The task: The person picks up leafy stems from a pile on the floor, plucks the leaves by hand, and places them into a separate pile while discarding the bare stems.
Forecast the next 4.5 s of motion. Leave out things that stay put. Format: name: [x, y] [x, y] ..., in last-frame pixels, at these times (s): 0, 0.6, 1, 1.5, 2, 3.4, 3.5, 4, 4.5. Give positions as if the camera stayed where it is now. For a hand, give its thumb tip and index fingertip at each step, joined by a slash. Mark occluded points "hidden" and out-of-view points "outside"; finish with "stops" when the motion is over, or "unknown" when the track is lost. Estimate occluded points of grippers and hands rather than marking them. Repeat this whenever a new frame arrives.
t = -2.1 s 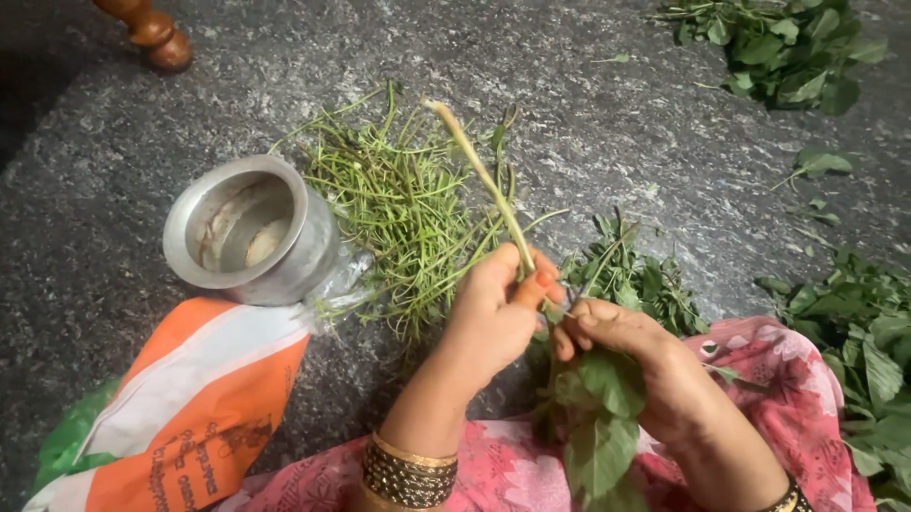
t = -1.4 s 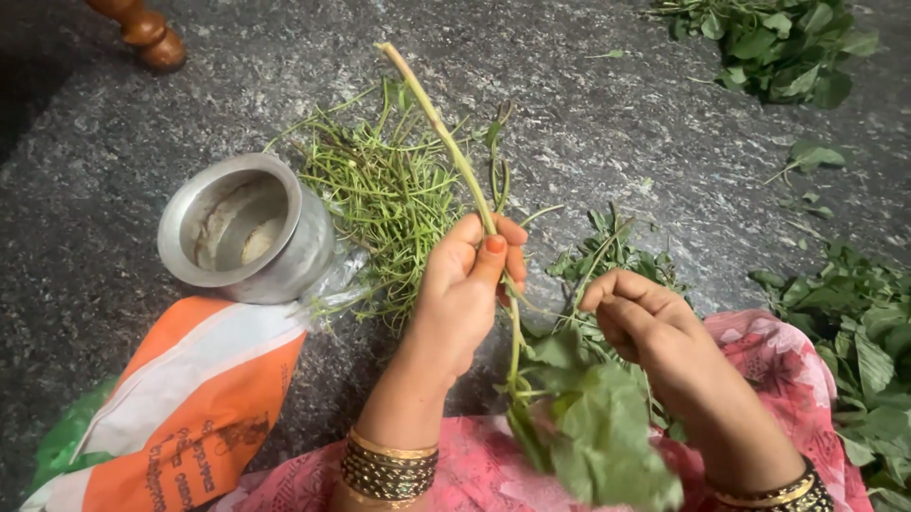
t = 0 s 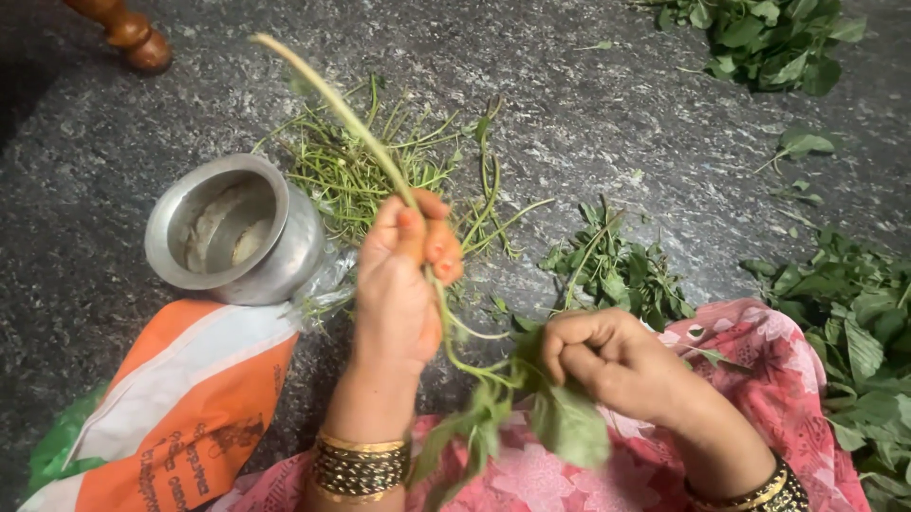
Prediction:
long green leafy stem: [411, 205] [472, 211] [517, 268] [493, 220] [490, 219] [526, 226] [518, 223] [514, 218] [445, 204]
handful of green leaves: [595, 380] [618, 360] [611, 363] [604, 368] [596, 373] [587, 385] [584, 390] [578, 400] [595, 372]
left hand: [414, 205]/[440, 211] [483, 219]/[503, 219] [553, 280]/[546, 284] [515, 239]/[524, 255] [512, 237]/[523, 258] [528, 253]/[533, 276] [524, 250]/[529, 274] [518, 244]/[526, 270] [466, 224]/[481, 250]
right hand: [566, 353]/[555, 374] [518, 381]/[540, 402] [540, 343]/[544, 371] [553, 329]/[548, 351] [555, 339]/[545, 353] [561, 353]/[561, 365] [552, 357]/[546, 365] [548, 354]/[543, 371] [584, 330]/[576, 349]

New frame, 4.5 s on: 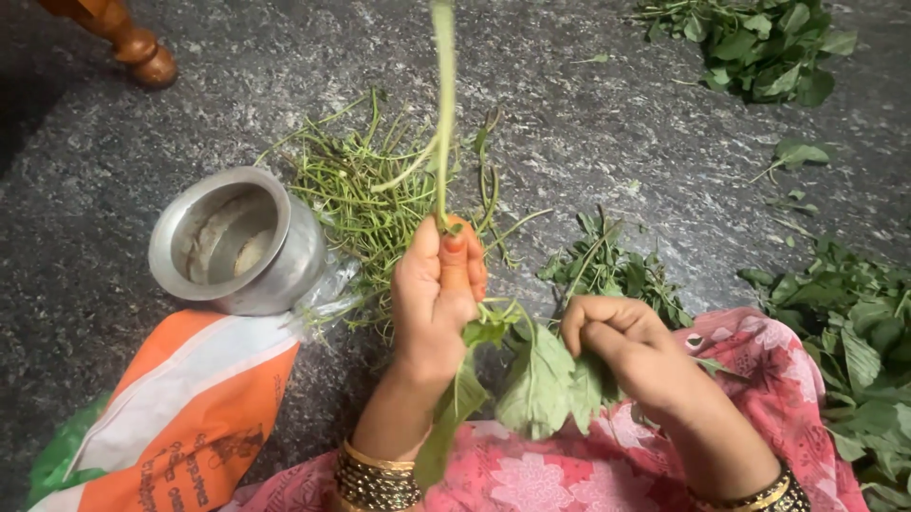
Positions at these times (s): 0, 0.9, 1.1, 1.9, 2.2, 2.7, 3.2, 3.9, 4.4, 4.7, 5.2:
long green leafy stem: [441, 213] [504, 226] [512, 232] [555, 248] [499, 232] [475, 225] [397, 210] [445, 223] [389, 210] [434, 227] [433, 223]
handful of green leaves: [592, 378] [576, 392] [584, 388] [595, 401] [591, 405] [569, 404] [575, 398] [557, 392] [558, 392] [545, 397] [549, 406]
left hand: [462, 233]/[477, 258] [511, 248]/[518, 259] [514, 258]/[520, 264] [525, 275]/[527, 276] [507, 255]/[512, 259] [492, 243]/[506, 263] [418, 228]/[442, 245] [463, 245]/[486, 261] [420, 229]/[442, 248] [464, 244]/[480, 258] [461, 241]/[481, 263]
right hand: [580, 336]/[573, 356] [558, 346]/[545, 345] [559, 345]/[545, 348] [554, 333]/[536, 363] [546, 354]/[540, 368] [530, 341]/[535, 376] [542, 342]/[520, 348] [528, 360]/[515, 350] [533, 344]/[528, 358] [515, 353]/[495, 326] [523, 362]/[495, 346]

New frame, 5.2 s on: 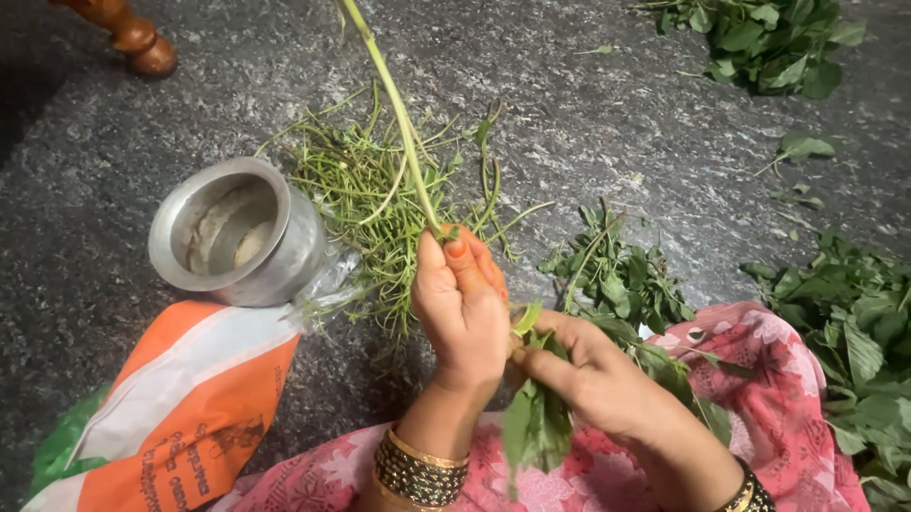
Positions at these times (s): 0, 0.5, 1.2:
long green leafy stem: [431, 216] [436, 209] [379, 202]
handful of green leaves: [547, 401] [557, 383] [641, 342]
left hand: [459, 234]/[479, 257] [459, 232]/[477, 253] [384, 191]/[401, 210]
right hand: [522, 356]/[494, 341] [546, 330]/[532, 331] [645, 268]/[643, 271]

